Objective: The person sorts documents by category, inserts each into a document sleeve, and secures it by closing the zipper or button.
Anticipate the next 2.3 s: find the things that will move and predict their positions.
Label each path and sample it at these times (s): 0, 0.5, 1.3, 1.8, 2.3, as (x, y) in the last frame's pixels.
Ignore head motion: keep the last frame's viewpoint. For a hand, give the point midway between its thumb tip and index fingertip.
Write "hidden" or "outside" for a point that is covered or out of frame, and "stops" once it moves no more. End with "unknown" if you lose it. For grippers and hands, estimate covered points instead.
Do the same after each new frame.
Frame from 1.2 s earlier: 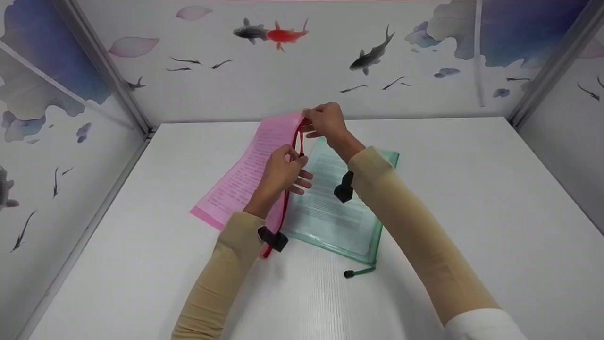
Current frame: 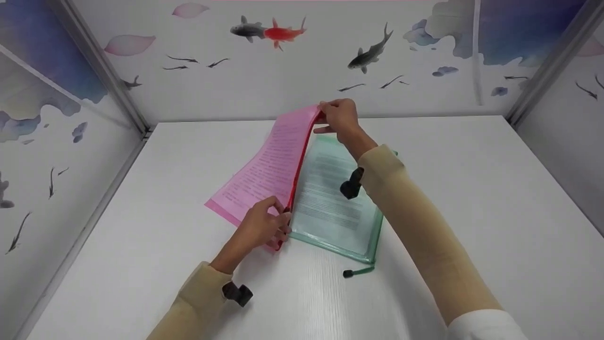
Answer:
left hand: (294, 218) (285, 233) (274, 265) (258, 280) (260, 274)
right hand: (323, 106) (324, 102) (328, 95) (328, 96) (324, 111)

